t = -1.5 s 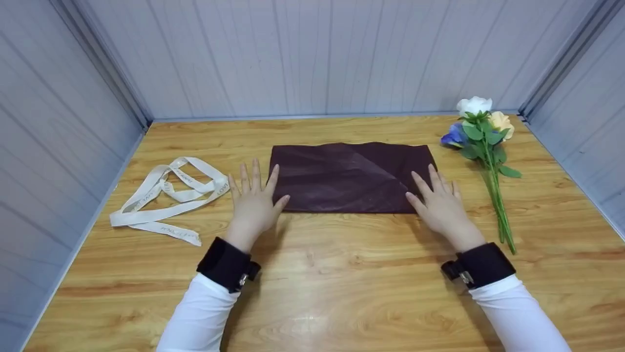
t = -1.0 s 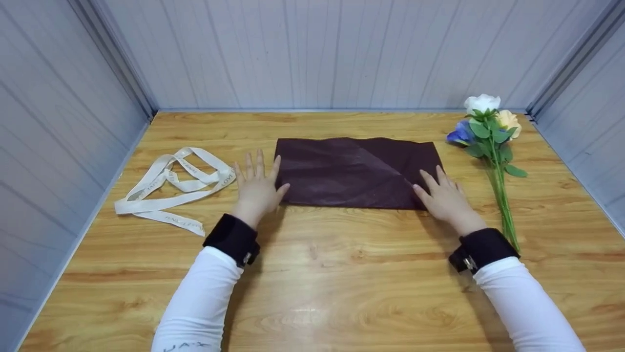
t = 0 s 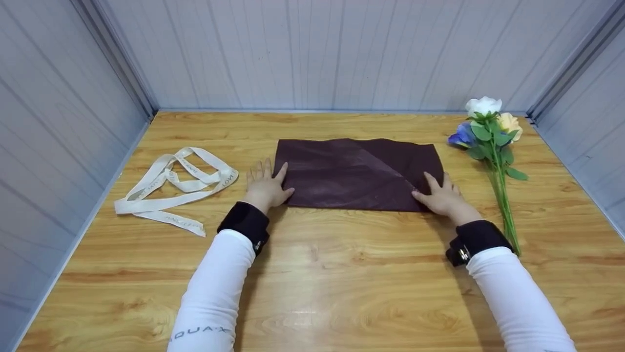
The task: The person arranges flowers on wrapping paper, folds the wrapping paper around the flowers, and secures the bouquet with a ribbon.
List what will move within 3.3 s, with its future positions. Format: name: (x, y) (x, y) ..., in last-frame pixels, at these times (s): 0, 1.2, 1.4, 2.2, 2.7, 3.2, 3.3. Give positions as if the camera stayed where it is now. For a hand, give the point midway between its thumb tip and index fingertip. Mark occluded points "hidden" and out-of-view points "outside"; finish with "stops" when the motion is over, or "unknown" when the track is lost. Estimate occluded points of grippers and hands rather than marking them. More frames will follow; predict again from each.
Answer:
burgundy wrapping paper: (356, 176) (353, 178) (356, 177) (361, 175) (360, 173) (367, 162) (367, 162)
left hand: (288, 173) (289, 178) (289, 179) (282, 171) (272, 157) stops
right hand: (416, 179) (419, 181) (427, 177) (432, 176) (430, 173) (442, 170) (448, 172)

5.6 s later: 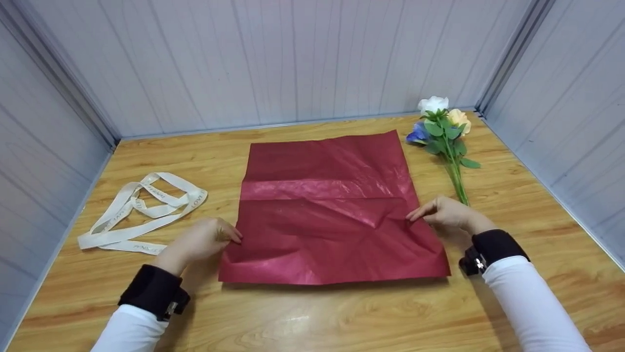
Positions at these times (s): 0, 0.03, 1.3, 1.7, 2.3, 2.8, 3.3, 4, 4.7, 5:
left hand: (230, 240) (230, 240) (276, 242) (281, 242) (275, 237) (272, 232) (288, 234) (283, 231) (295, 237) (299, 245)
right hand: (412, 219) (412, 219) (394, 219) (392, 218) (380, 211) (370, 217) (364, 218) (365, 212) (355, 222) (356, 221)

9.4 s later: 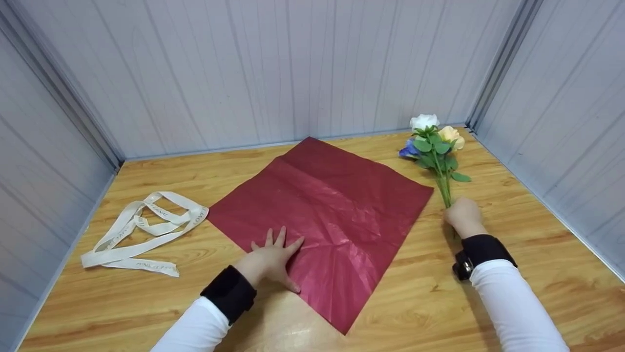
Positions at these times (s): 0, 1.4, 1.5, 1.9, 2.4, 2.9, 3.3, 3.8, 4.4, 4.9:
white rose with stem: (438, 169) (409, 134) (396, 131) (360, 146) (327, 149) (317, 168) (321, 171) stops
right hand: (444, 213) (419, 181) (409, 180) (361, 191) (332, 193) (329, 200) (329, 208) (331, 217) (336, 216) (369, 201)

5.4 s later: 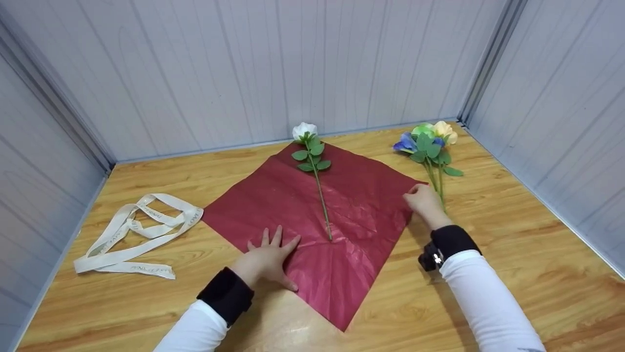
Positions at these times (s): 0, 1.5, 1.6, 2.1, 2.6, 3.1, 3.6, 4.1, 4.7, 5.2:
light green rose with stem: (433, 173) (433, 174) (433, 174) (434, 174) (432, 174) (432, 170) (433, 162) (432, 155) (429, 151) (411, 145)
right hand: (405, 195) (437, 209) (437, 210) (439, 204) (436, 207) (434, 194) (438, 188) (439, 186) (435, 183) (418, 178)

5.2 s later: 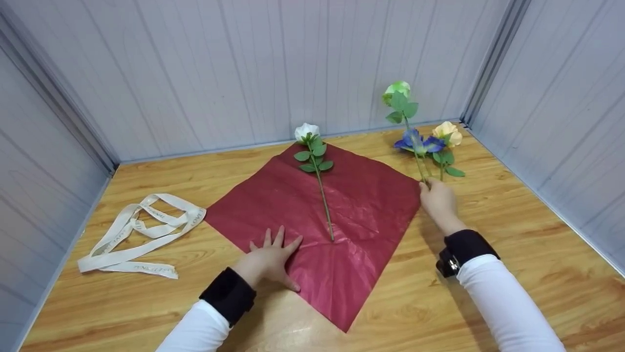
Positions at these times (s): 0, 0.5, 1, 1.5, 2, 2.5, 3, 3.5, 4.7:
light green rose with stem: (413, 146) (386, 137) (353, 141) (333, 154) (321, 174) (321, 176) (317, 181) stops
right hand: (420, 179) (395, 176) (366, 183) (347, 196) (336, 208) (332, 210) (330, 217) (332, 218) (329, 222)

